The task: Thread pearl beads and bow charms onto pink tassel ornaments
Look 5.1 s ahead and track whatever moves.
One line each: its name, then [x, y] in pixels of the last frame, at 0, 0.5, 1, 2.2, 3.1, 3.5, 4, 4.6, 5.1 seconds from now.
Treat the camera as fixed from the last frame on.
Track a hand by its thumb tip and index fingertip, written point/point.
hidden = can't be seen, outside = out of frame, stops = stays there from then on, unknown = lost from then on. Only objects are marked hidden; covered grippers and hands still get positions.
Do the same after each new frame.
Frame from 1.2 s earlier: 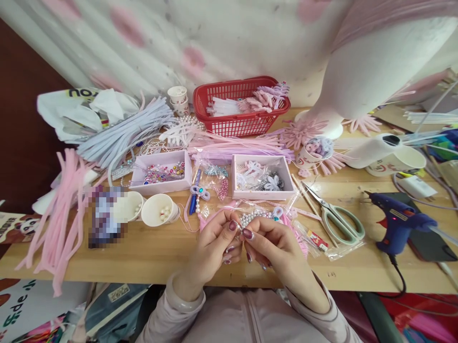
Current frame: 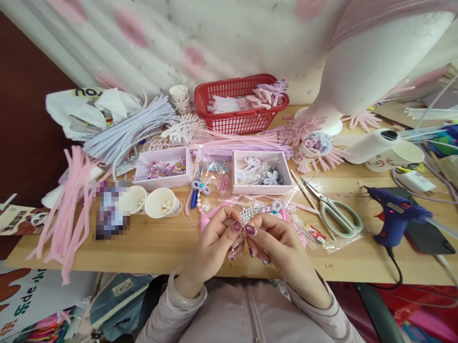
pink tassel ornament with pearls, flower and bow charm: [276, 208] [276, 210] [275, 210] [275, 208] [277, 207] [277, 207] [278, 208] [290, 218] [294, 218]
left hand: [242, 220]/[239, 226] [242, 223]/[238, 229] [242, 227]/[238, 230] [237, 225]/[234, 227] [236, 230]/[235, 232] [238, 231]/[237, 231] [239, 222]/[234, 231] [203, 190]/[199, 218] [262, 227]/[255, 236]
right hand: [246, 223]/[250, 240] [247, 231]/[245, 246] [243, 234]/[243, 250] [242, 231]/[244, 242] [245, 235]/[239, 233] [245, 236]/[239, 235] [243, 230]/[236, 232] [275, 232]/[273, 232] [262, 243]/[256, 222]

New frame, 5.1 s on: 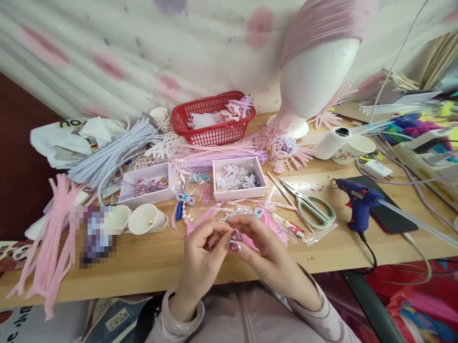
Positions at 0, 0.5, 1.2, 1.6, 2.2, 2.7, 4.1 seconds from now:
pink tassel ornament with pearls, flower and bow charm: [260, 215] [253, 212] [250, 211] [254, 210] stops
left hand: [232, 227]/[230, 237] [218, 222]/[219, 234] [214, 216]/[207, 241] [209, 210]/[204, 205] [213, 208]/[219, 209] [213, 208]/[224, 207] [216, 212]/[225, 208]
right hand: [233, 242]/[229, 223] [225, 228]/[224, 231] [225, 231]/[220, 237] [230, 225]/[229, 231] [222, 227]/[222, 234] [224, 225]/[222, 232] [223, 232]/[217, 229]

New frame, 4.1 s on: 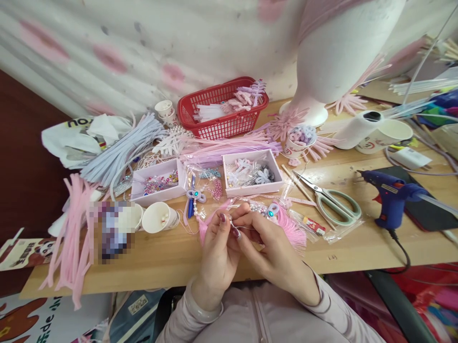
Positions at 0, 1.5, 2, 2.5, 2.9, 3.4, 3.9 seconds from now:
pink tassel ornament with pearls, flower and bow charm: [273, 212] [269, 213] [269, 213] [273, 212] [271, 217] [260, 231] [268, 228]
left hand: [232, 213]/[240, 207] [228, 217]/[231, 220] [230, 220]/[228, 231] [234, 219]/[235, 233] [230, 226]/[227, 237] [142, 236]/[155, 244] [212, 221]/[208, 227]
right hand: [239, 233]/[233, 230] [237, 233]/[228, 234] [235, 235]/[224, 234] [240, 233]/[232, 232] [237, 237]/[233, 239] [256, 228]/[249, 227] [256, 230]/[253, 226]

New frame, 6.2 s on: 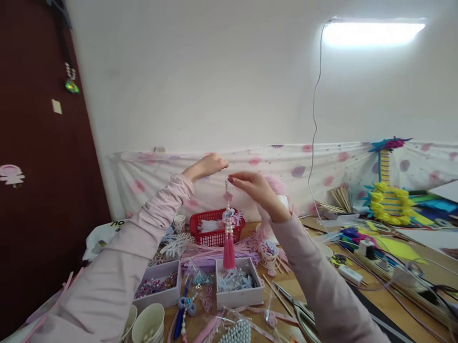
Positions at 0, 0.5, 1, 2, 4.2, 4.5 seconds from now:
pink tassel ornament with pearls, flower and bow charm: [217, 209] [229, 215] [237, 254] [199, 239] outside outside
blue hot glue gun: [336, 301] [336, 301] [336, 301] [336, 301] hidden outside
right hand: [229, 182]/[229, 182] [223, 169]/[225, 174] [226, 204]/[229, 205] unknown

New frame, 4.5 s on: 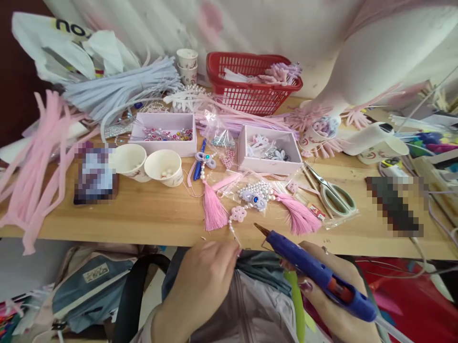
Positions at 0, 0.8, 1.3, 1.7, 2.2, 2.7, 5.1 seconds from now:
blue hot glue gun: [318, 274] [281, 271] [278, 269] [276, 269] [278, 265] [287, 267] [447, 217]
left hand: [231, 247]/[237, 255] [238, 256]/[240, 266] stops
right hand: [292, 276]/[286, 271] [275, 281]/[291, 281] [271, 278]/[286, 277] [270, 278]/[288, 278] [273, 271]/[272, 261] [279, 273]/[283, 274] unknown

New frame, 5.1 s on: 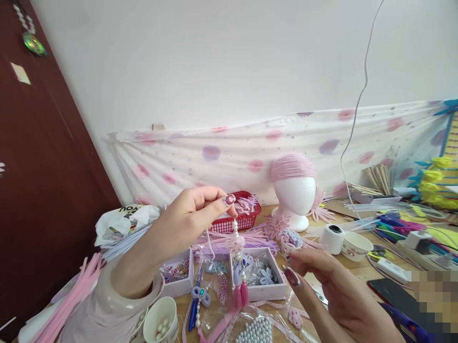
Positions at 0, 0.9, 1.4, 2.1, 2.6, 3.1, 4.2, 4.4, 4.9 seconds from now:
pink tassel ornament with pearls, flower and bow charm: [238, 265] [261, 293] [250, 289] [238, 283] [240, 285] [234, 282] [235, 289] [236, 290] [239, 292]
left hand: [232, 199]/[232, 218] [238, 232]/[235, 246] unknown
right hand: [295, 269]/[288, 253] [294, 334]/[287, 291] [310, 303]/[299, 305] [298, 280]/[284, 274] [272, 253]/[262, 258] [258, 242]/[252, 249] [261, 241]/[249, 249] [262, 244]/[250, 251] [263, 245]/[254, 251]

